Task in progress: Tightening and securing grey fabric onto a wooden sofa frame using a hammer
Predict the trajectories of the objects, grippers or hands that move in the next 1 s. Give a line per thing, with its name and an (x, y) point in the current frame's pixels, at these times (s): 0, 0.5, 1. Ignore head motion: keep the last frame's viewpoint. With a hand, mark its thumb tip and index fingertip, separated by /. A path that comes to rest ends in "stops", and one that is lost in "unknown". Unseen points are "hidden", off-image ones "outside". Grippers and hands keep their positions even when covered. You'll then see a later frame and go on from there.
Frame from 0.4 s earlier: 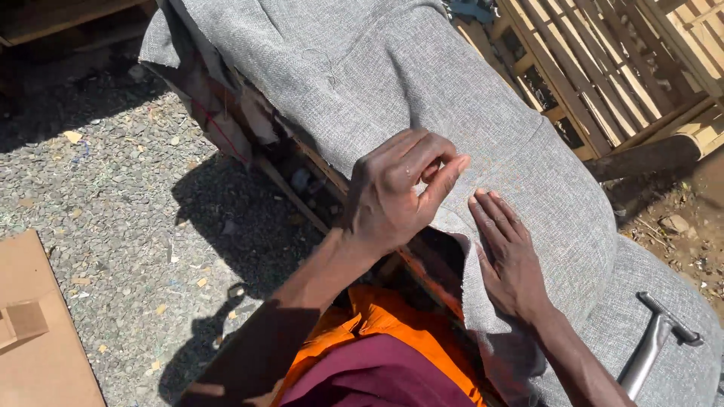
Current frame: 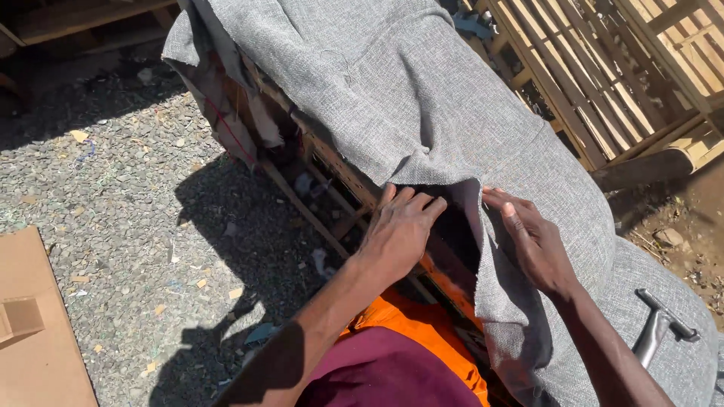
grey upholstery fabric: (458, 141) (468, 141) (483, 129)
small metal nail: hidden (428, 246) (456, 223)
left hand: (427, 218)/(438, 214) (424, 246)/(401, 269) (448, 216)/(438, 234)
right hand: (508, 206)/(480, 194) (491, 218)/(484, 198) (490, 218)/(486, 191)

